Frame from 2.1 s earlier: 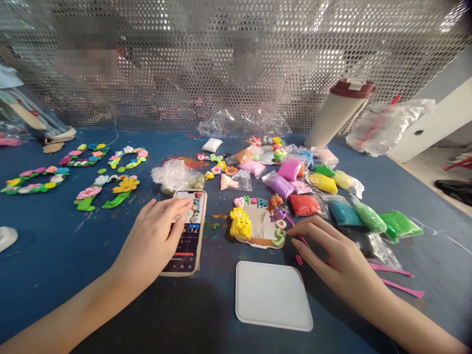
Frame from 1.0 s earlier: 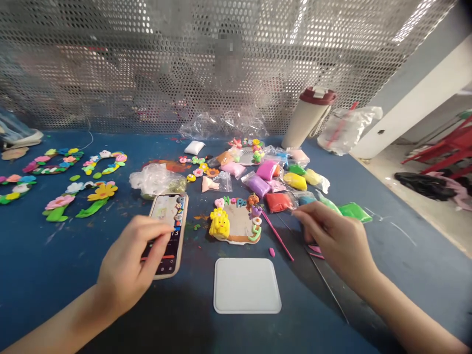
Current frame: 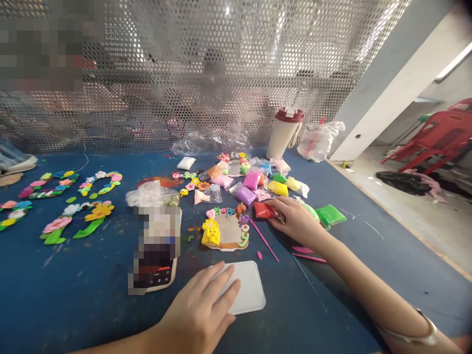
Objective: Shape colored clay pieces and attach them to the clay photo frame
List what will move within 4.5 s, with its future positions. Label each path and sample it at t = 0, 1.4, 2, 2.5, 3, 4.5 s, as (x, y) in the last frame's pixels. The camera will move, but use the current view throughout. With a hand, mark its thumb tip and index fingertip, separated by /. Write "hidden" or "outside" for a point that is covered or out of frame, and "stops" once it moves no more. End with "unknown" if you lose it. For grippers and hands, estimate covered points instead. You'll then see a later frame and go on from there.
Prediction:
bag of orange clay: (262, 180) (264, 186) (245, 237) (248, 248) (248, 245) (255, 279)
left hand: (226, 306)/(240, 284) (223, 313)/(230, 272) (229, 224)/(231, 232) (229, 231)/(227, 237) (223, 236)/(228, 241) (240, 289)/(231, 315)
right hand: (272, 217)/(263, 207) (261, 193)/(268, 163) (254, 251)/(241, 228) (251, 245)/(243, 249) (253, 240)/(243, 246) (274, 283)/(275, 307)

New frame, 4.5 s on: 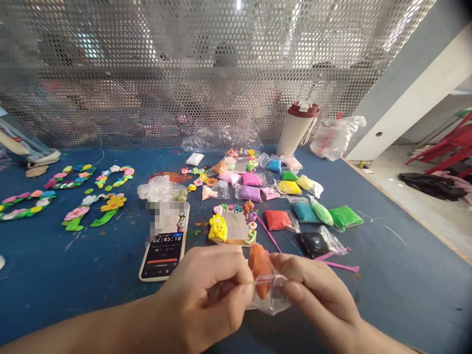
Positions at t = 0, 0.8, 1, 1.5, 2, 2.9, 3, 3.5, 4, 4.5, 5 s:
bag of orange clay: (262, 276) (244, 262) (245, 266) (244, 278) (235, 248) (215, 225) (222, 232) (249, 279) (254, 301) (258, 309) (266, 311)
left hand: (247, 285)/(237, 310) (237, 265)/(243, 257) (240, 267)/(252, 230) (241, 271)/(254, 232) (228, 253)/(237, 230) (210, 228)/(208, 226) (217, 241)/(218, 235) (251, 300)/(255, 245) (274, 321)/(264, 322) (265, 295)/(258, 300) (257, 290)/(249, 305)
right hand: (283, 281)/(284, 306) (244, 275)/(244, 259) (244, 274)/(242, 259) (250, 282)/(247, 285) (267, 243)/(272, 236) (260, 239)/(266, 234) (261, 238)/(261, 229) (253, 296)/(274, 312) (267, 311)/(296, 317) (268, 289)/(286, 307) (273, 290)/(294, 308)

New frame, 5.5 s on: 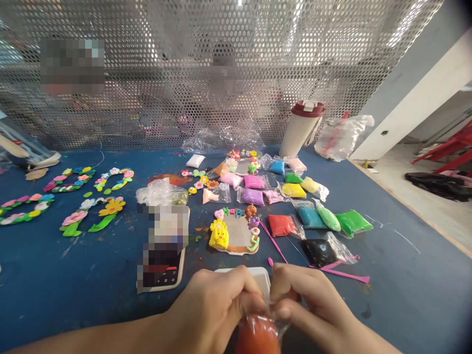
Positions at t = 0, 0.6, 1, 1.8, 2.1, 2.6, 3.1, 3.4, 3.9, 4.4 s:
bag of orange clay: (259, 334) (283, 205) (282, 209) stops
small piece of orange clay: hidden hidden hidden (269, 246) (269, 264) (267, 258) (250, 286) (250, 291) hidden hidden
white plastic work board: (247, 277) (247, 277) (247, 277) (247, 277) (247, 277) (245, 290) stops
left hand: (259, 296)/(254, 319) (259, 318)/(264, 335) outside (256, 327)/(250, 343) (251, 317)/(241, 333) (238, 322)/(226, 300) (232, 318)/(224, 277) (232, 316)/(224, 275) (232, 318)/(224, 276) (234, 320)/(226, 278)
right hand: (271, 304)/(289, 324) (296, 189)/(300, 190) (294, 200)/(295, 204) (267, 246)/(258, 240) (260, 272)/(270, 272) (268, 262)/(258, 261) (257, 299)/(247, 284) (253, 313)/(242, 284) (249, 323)/(230, 291) (247, 326)/(231, 295)

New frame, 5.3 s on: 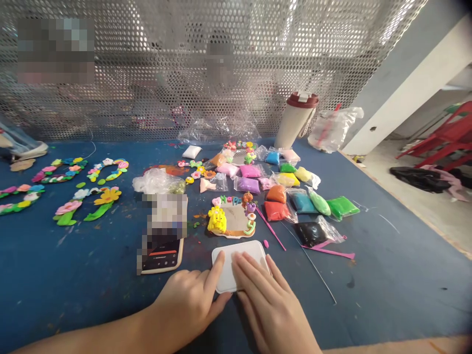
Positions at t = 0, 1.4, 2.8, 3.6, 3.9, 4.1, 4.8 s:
right hand: (252, 286)/(238, 262) (244, 285)/(244, 244) (258, 274)/(246, 252) (251, 275)/(243, 255) (252, 275)/(242, 253) (253, 274)/(243, 252) (250, 279)/(238, 252)

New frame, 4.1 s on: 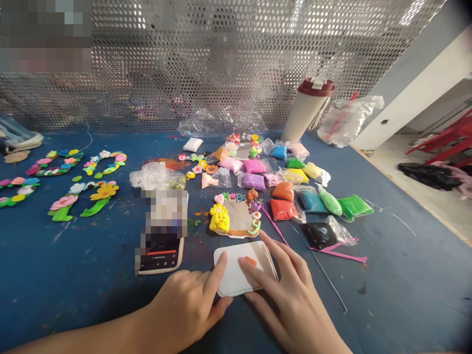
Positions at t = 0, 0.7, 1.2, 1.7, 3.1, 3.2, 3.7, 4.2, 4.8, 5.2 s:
right hand: (258, 279)/(248, 256) (254, 284)/(242, 256) (273, 290)/(256, 280) (258, 291)/(245, 262) (258, 281)/(247, 253) (261, 279)/(250, 253) (256, 280)/(246, 254) (262, 271)/(260, 249) (261, 259)/(251, 252) (260, 271)/(246, 253)

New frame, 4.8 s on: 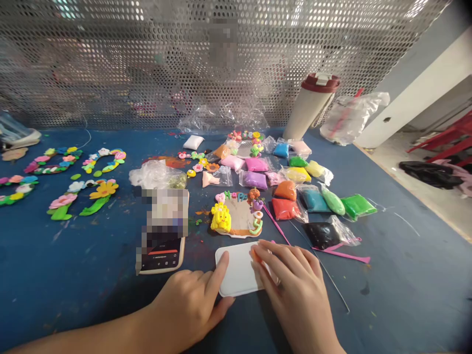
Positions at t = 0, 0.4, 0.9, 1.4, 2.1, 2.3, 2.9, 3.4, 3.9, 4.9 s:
small piece of orange clay: (255, 255) (252, 263) (253, 265) (251, 262) (251, 265) stops
left hand: (233, 295)/(229, 258) (233, 298)/(230, 262) (259, 275)/(242, 267) (252, 278)/(241, 276) (250, 278)/(237, 273) (251, 278)/(238, 273) (255, 276)/(243, 272) (259, 267)/(244, 270) (259, 269)/(242, 275) (249, 312)/(228, 320)
right hand: (263, 260)/(253, 252) (262, 272)/(248, 254) (277, 282)/(270, 263) (270, 262)/(258, 253) (255, 254)/(254, 253) (256, 253)/(252, 255) (253, 258)/(251, 253) (254, 257)/(251, 256) (260, 249)/(257, 251) unknown

